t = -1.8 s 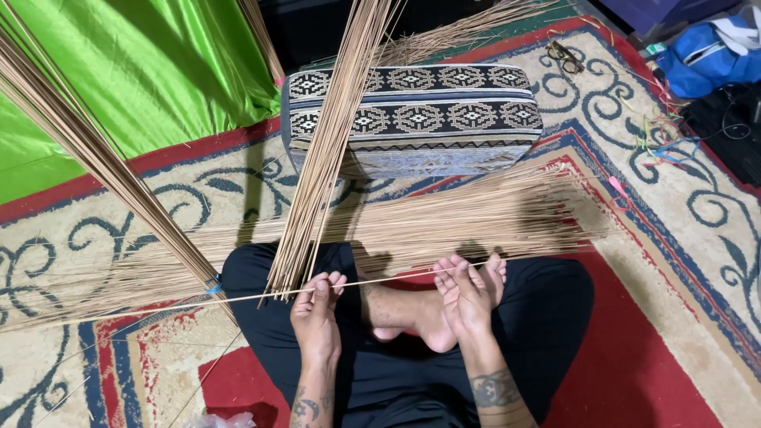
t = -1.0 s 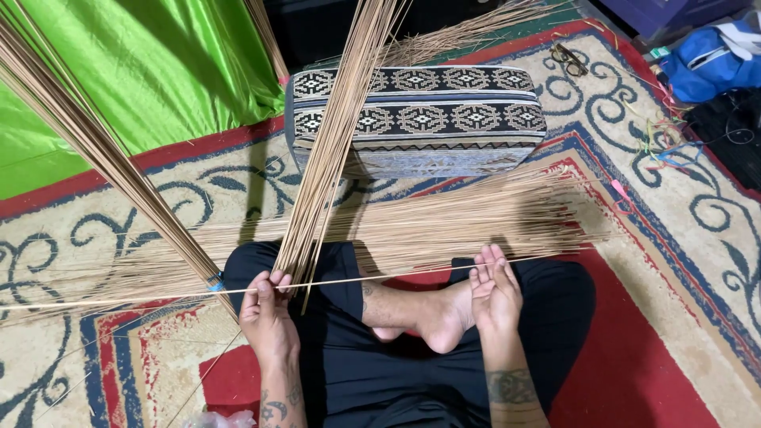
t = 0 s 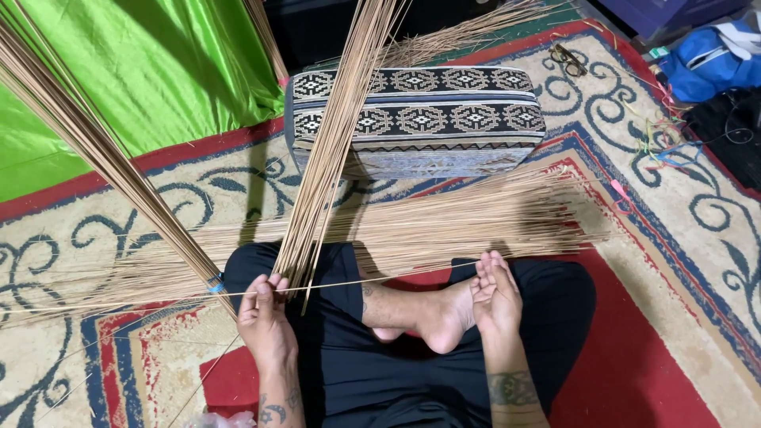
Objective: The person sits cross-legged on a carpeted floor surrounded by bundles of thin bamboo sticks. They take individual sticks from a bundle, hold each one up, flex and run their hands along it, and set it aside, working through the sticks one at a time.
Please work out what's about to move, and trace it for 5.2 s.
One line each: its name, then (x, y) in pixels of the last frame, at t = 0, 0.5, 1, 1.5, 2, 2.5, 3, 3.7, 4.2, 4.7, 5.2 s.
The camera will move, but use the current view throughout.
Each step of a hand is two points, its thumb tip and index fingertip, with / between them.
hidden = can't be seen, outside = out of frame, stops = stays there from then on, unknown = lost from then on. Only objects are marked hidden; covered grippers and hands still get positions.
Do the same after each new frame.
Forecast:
thin bamboo stick: (279, 291) (311, 303) (410, 277) (422, 183) (369, 131) (359, 144) (368, 141) stops
thin bamboo stick: hidden hidden hidden hidden hidden hidden hidden (421, 202) (381, 195) (463, 196) (517, 210)
left hand: (262, 286)/(264, 278) (361, 292)/(366, 284) (210, 319)/(210, 298) (311, 305)/(304, 297) (331, 298)/(323, 287) (319, 297)/(310, 286) (401, 262)/(395, 248) (385, 244)/(366, 223) (392, 254)/(385, 233) (377, 233)/(378, 223) (410, 272)/(411, 257)
right hand: (496, 266)/(495, 252) (430, 283)/(416, 278) (565, 240)/(555, 233) (430, 176)/(424, 165) (344, 237)/(347, 218) (424, 249)/(419, 234) (425, 247)/(424, 245) (489, 233)/(486, 234) (459, 278)/(443, 270) (543, 289)/(531, 282) (533, 269)/(541, 256)

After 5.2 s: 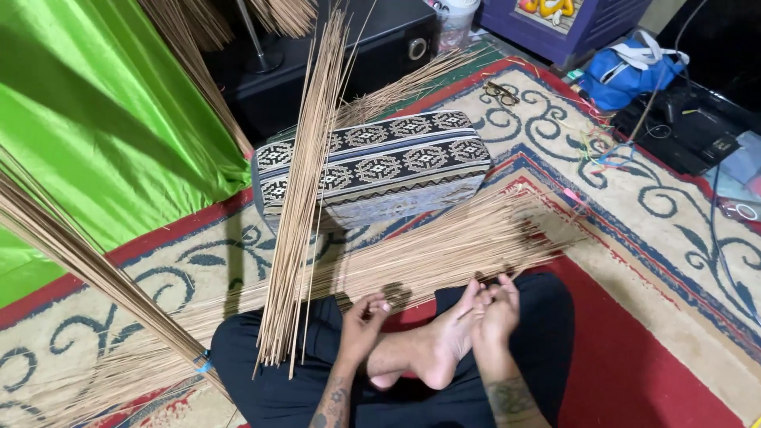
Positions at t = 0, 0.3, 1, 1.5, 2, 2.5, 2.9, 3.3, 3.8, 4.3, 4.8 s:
thin bamboo stick: (476, 238) (474, 237) (379, 291) (310, 325) (331, 303) (376, 291) (368, 296) (358, 306) (349, 307) (346, 310) (409, 303)
left hand: (386, 313)/(385, 298) (418, 345)/(425, 331) (247, 361)/(249, 353) (152, 394)/(144, 383) (212, 360)/(211, 345) (227, 359)/(232, 357) (225, 363)/(229, 355) (225, 360)/(223, 353) (221, 360)/(219, 359) (220, 360)/(219, 356) (367, 319)/(367, 311)
right hand: (501, 290)/(505, 278) (441, 287)/(438, 278) (448, 255)/(443, 249) (427, 267)/(430, 258) (429, 266)/(430, 255) (470, 255)/(469, 248) (473, 259)/(476, 251) (472, 258)/(475, 250) (471, 258)/(474, 252) (471, 258)/(473, 254) (430, 294)/(425, 291)

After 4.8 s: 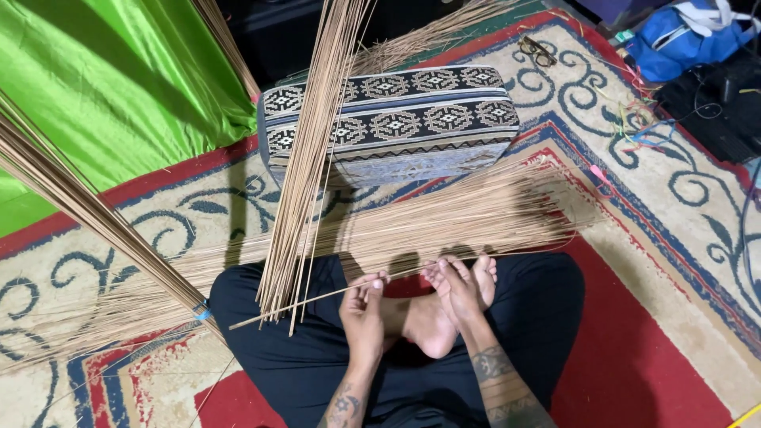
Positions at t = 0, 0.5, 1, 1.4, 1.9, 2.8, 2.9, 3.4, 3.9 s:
thin bamboo stick: (422, 269) (422, 270) (418, 270) (411, 267) (402, 261) (408, 278) (411, 282) (423, 284) (432, 287)
left hand: (377, 282)/(378, 274) (377, 291)/(380, 284) (365, 293)/(368, 287) (422, 365)/(423, 346) (397, 379)/(394, 391) (324, 287)/(329, 282) (363, 289)/(368, 283) (403, 300)/(407, 290) (411, 306)/(415, 296)
right hand: (444, 261)/(440, 257) (435, 266)/(426, 260) (452, 258)/(448, 246) (459, 255)/(450, 244) (451, 252)/(441, 240) (514, 260)/(511, 249) (472, 269)/(466, 259) (447, 274)/(442, 261) (457, 270)/(454, 256)

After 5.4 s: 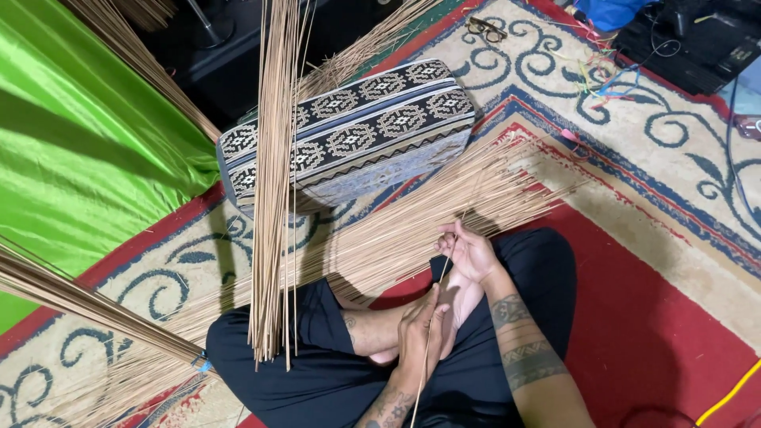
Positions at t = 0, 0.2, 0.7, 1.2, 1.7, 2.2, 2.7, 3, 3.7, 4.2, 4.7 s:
thin bamboo stick: (446, 267) (447, 268) (452, 264) (461, 267) (424, 266) (393, 288) (389, 295) (374, 290) (350, 279) (338, 235) hidden
left hand: (445, 309)/(437, 288) (444, 310)/(437, 291) (442, 321)/(441, 302) (449, 328)/(450, 307) (409, 308)/(405, 296) (330, 351)/(333, 344) (310, 351)/(314, 340) (292, 353)/(293, 341) (201, 394)/(199, 377) (294, 353)/(292, 337) (306, 332)/(290, 314)
right hand: (459, 222)/(441, 228) (459, 223)/(445, 230) (461, 223)/(443, 229) (464, 222)/(443, 229) (470, 218)/(461, 206) (471, 218)/(466, 204) (467, 223)/(461, 210) (472, 220)/(467, 209) (471, 187)/(469, 177) (344, 228)/(343, 204) (273, 289)/(282, 286)

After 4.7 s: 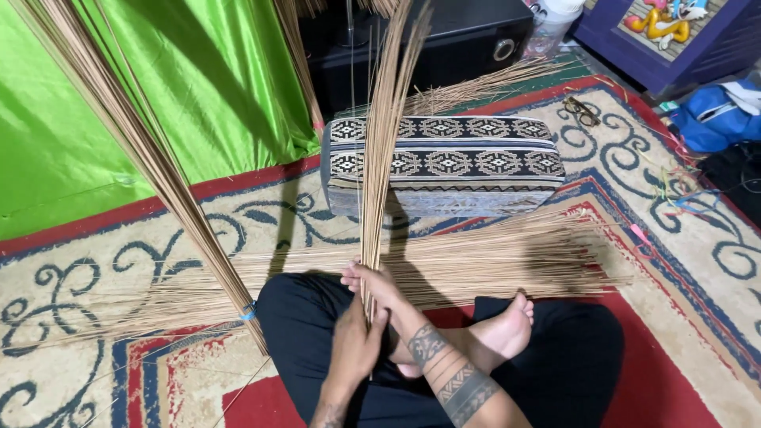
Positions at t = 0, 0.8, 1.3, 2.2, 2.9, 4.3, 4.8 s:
untied bundle of bamboo sticks: (379, 172) (564, 179) (564, 185) (492, 161) (555, 193) (520, 170) (477, 175)
left hand: (379, 312)/(361, 292) (412, 311)/(436, 313) (456, 276)/(435, 242) (510, 241)/(504, 247) (465, 265)/(459, 226) (429, 297)/(421, 281) (479, 351)/(472, 335)
right hand: (354, 264)/(356, 265) (464, 273)/(471, 268) (467, 263)/(468, 257) (439, 295)/(445, 290) (465, 276)/(466, 293) (450, 272)/(451, 283) (458, 260)/(459, 267)

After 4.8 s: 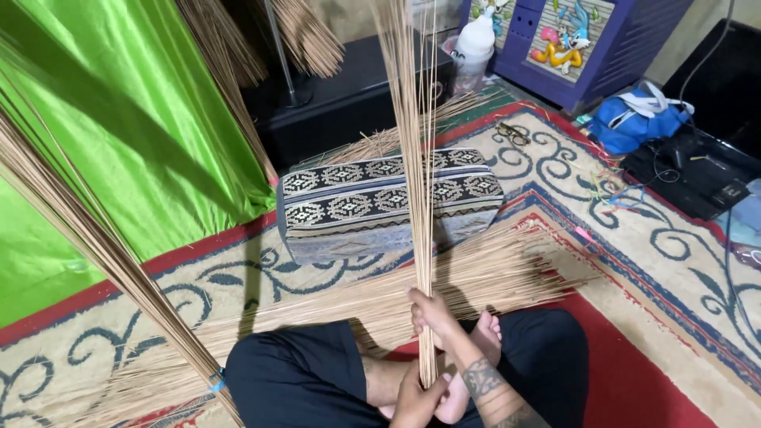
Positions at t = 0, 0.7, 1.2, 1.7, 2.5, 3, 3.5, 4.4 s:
thin bamboo stick: hidden hidden hidden hidden hidden (372, 255) (510, 313) (477, 254)
untied bundle of bamboo sticks: (420, 208) (407, 238) (410, 239) (363, 224) (306, 211) (300, 222) (307, 214) (304, 228)
left hand: (445, 380)/(437, 364) (423, 371)/(423, 376) (435, 399)/(433, 388) (331, 373)/(322, 361) (275, 366)/(247, 361) (281, 369)/(245, 354) (289, 366)/(229, 355) (414, 377)/(416, 372)
right hand: (410, 292)/(412, 299) (422, 315)/(398, 325) (406, 310)/(402, 308) (403, 313)/(408, 301) (413, 317)/(410, 316) (413, 266)/(410, 261) (510, 299)/(516, 300) (444, 316)/(434, 310)

